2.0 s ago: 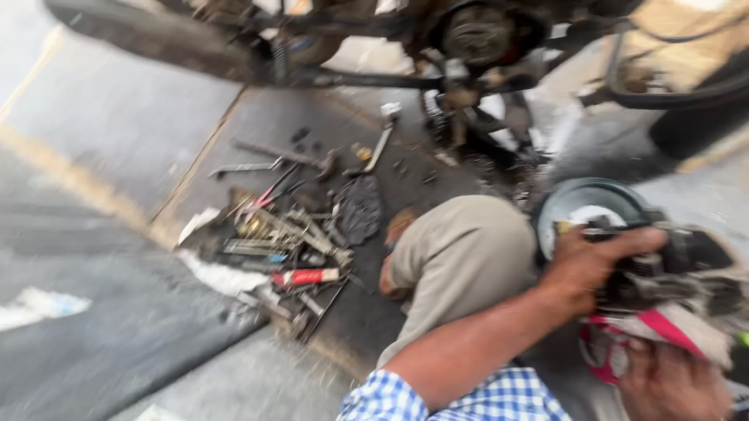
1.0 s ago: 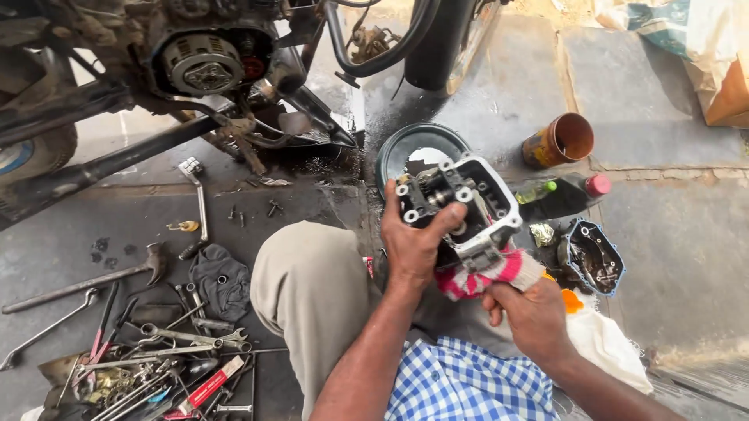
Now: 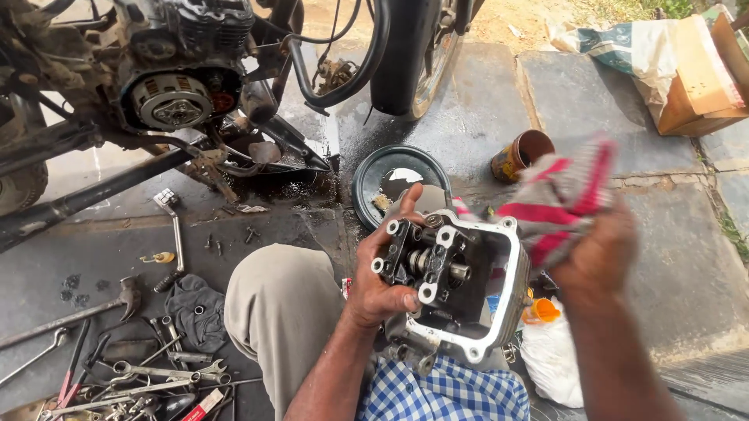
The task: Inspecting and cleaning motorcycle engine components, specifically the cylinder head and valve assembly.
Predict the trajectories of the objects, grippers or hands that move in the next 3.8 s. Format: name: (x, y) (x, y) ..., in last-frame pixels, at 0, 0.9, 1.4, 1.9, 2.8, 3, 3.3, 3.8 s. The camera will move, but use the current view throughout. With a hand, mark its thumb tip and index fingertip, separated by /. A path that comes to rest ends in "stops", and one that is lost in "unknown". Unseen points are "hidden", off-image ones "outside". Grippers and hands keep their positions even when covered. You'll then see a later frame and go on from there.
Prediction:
metal cylinder head: (451, 287) (440, 253) (443, 250) (451, 258) (466, 258) (464, 266) (458, 250) (463, 269)
pink and grey striped rag: (559, 205) (460, 208) (484, 215) (441, 205) (547, 204) (473, 186) (452, 185) (456, 212)
left hand: (411, 300)/(425, 218) (461, 278)/(423, 219) (462, 270)/(421, 212) (463, 272)/(424, 211) (473, 296)/(439, 237) (472, 299)/(441, 240) (474, 278)/(438, 217) (485, 287)/(436, 207)
right hand: (597, 181)/(570, 171) (481, 256)/(483, 250) (462, 253)/(469, 223) (465, 238)/(454, 220) (584, 169)/(578, 176) (486, 217)/(475, 200) (479, 219)/(468, 204) (464, 247)/(467, 228)

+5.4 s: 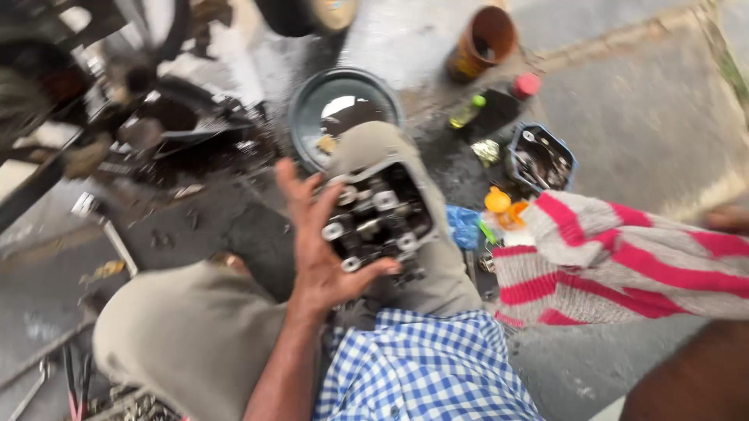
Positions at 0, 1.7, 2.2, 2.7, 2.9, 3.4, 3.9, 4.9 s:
metal cylinder head: (377, 222) hidden (335, 238) stops
grey cloth strip: hidden hidden hidden outside outside (326, 354) (436, 263) (356, 366)
thin metal rod: hidden hidden hidden outside outside (284, 384) (463, 268) (397, 335)
left hand: (399, 266)/(335, 183) (173, 397)/(151, 410) (152, 409)/(141, 418) outside outside outside/(245, 407) (337, 338)/(257, 306) (376, 412)/(325, 363)

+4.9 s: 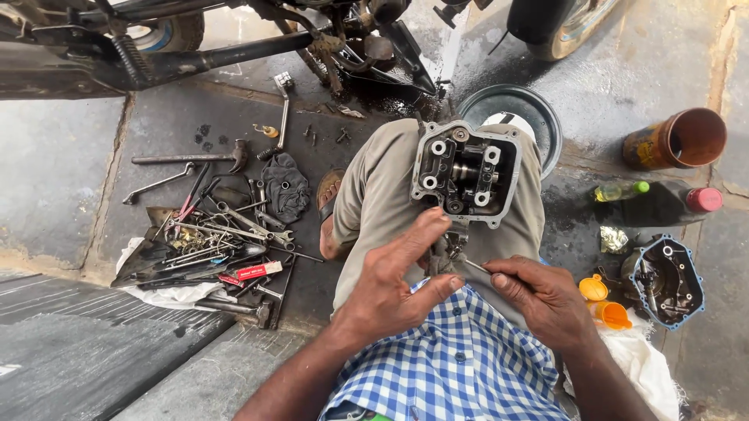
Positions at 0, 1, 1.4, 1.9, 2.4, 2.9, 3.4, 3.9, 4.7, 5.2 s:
grey cloth strip: (442, 255) (435, 260) (461, 257) (454, 251) (435, 235) (464, 252) (465, 276) (470, 289) (460, 282) (457, 275)
thin metal rod: (476, 267) (471, 272) hidden hidden hidden hidden hidden (576, 247) (543, 261) (551, 266)
left hand: (454, 281)/(441, 220) (441, 280)/(439, 229) (434, 276)/(438, 253) (430, 236)/(438, 237) (328, 205)/(341, 207) (450, 254)/(447, 235) (455, 283)/(470, 262) (460, 276)/(470, 269) (450, 277)/(449, 272) (445, 272)/(445, 263)
right hand: (496, 282)/(486, 270) (478, 292)/(476, 261) (477, 271)/(470, 252) (477, 261)/(472, 247) (491, 261)/(484, 249) (481, 265)/(472, 258) (483, 292)/(477, 279) (489, 284)/(485, 276) (468, 291)/(466, 277) (469, 287)/(465, 274)

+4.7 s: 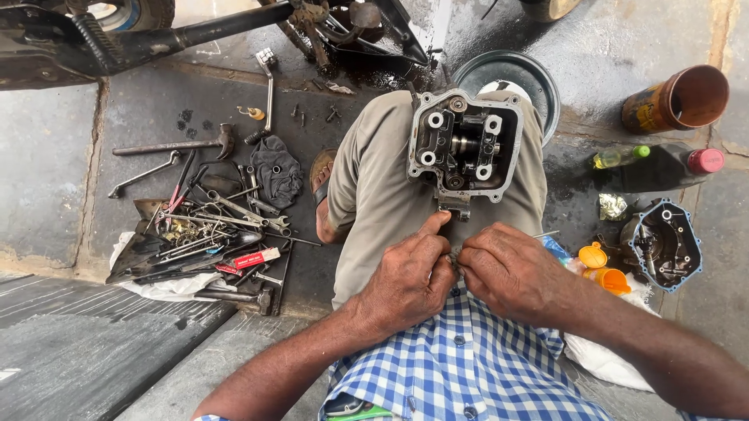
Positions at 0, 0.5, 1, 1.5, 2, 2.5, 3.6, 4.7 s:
grey cloth strip: (456, 263) (452, 256) (449, 270) (451, 294) (456, 284) (455, 285) (466, 242) (470, 213)
thin metal rod: (541, 236) (549, 242) (534, 230) (529, 218) (539, 208) (533, 213) (560, 208) hidden
left hand: (445, 258)/(444, 253) (440, 254)/(440, 244) (433, 255)/(441, 252) (429, 272)/(439, 273) (437, 257)/(432, 270) (433, 264)/(447, 263) (457, 240)/(464, 229) (445, 195)/(455, 204)
right hand: (465, 272)/(462, 258) (465, 268)/(461, 255) (463, 275)/(454, 250) (479, 281)/(460, 272) (482, 269)/(468, 264) (486, 280)/(468, 265) (489, 246)/(485, 242) (462, 249)/(474, 228)

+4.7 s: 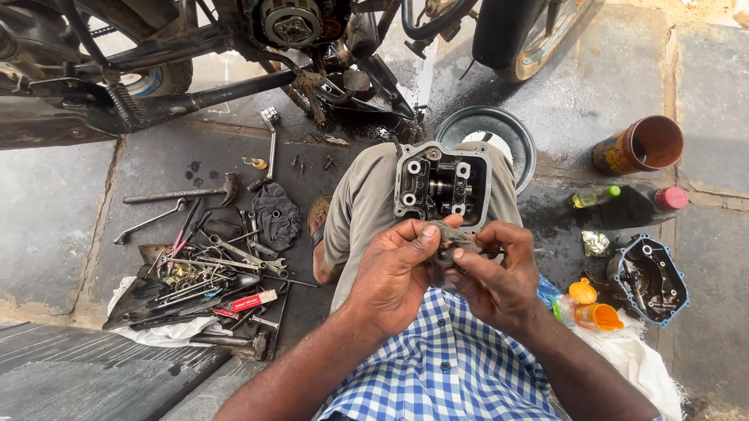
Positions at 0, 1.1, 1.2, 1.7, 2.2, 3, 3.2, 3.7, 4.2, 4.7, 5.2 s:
grey cloth strip: (451, 243) (430, 233) (432, 237) (443, 258) (448, 242) (458, 236) (450, 251) (435, 224) (465, 168) (386, 236) (321, 291)
thin metal rod: hidden hidden hidden hidden hidden hidden (395, 277) (327, 244) (296, 240) (210, 217) hidden
small metal rocker arm assembly: hidden (478, 228) (469, 234) (415, 244) (383, 243) (343, 252) (322, 264) (273, 247) (255, 249) (148, 266) (417, 246)
left hand: (429, 229)/(438, 236) (424, 258)/(389, 204) (448, 266)/(438, 207) (415, 261)/(419, 238) (385, 261)/(385, 233) (341, 267)/(338, 238) (322, 281)/(321, 251) (273, 259)/(270, 235) (252, 257)/(252, 235) (147, 274)/(132, 253) (400, 255)/(399, 227)
right hand: (447, 277)/(455, 256) (484, 245)/(478, 218) (467, 253)/(460, 225) (433, 258)/(427, 240) (421, 252)/(411, 241) (402, 259)/(380, 227) (410, 261)/(385, 256) (388, 269)/(374, 257) (362, 196)/(363, 181) (281, 272)/(262, 251) (432, 263)/(421, 221)

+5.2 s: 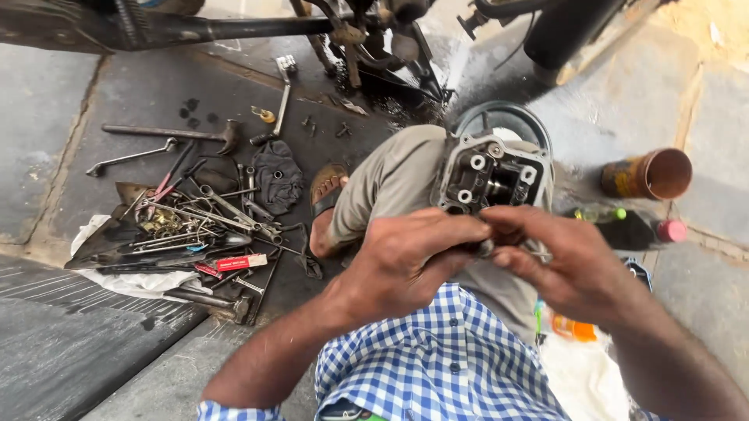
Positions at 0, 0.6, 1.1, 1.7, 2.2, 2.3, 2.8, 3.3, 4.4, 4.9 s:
small metal rocker arm assembly: (485, 247) (521, 248) (503, 254) (501, 239) (505, 241) (501, 243) (505, 242) (495, 220) (506, 222) (503, 225)
left hand: (470, 254)/(481, 225) (514, 270)/(531, 273) (483, 274)/(494, 251) (482, 244)/(491, 228) (494, 241)/(504, 224) (491, 245)/(502, 227) (496, 251)/(509, 223) (504, 206)/(530, 186) (482, 222)/(527, 183) (484, 224)/(528, 163)
right hand: (492, 266)/(485, 219) (528, 279)/(533, 240) (498, 276)/(515, 254) (521, 258)/(525, 227) (522, 248)/(522, 228) (518, 249)/(513, 236) (524, 250)/(512, 258) (486, 228)/(496, 220) (497, 237)/(523, 211) (501, 243)/(507, 220)

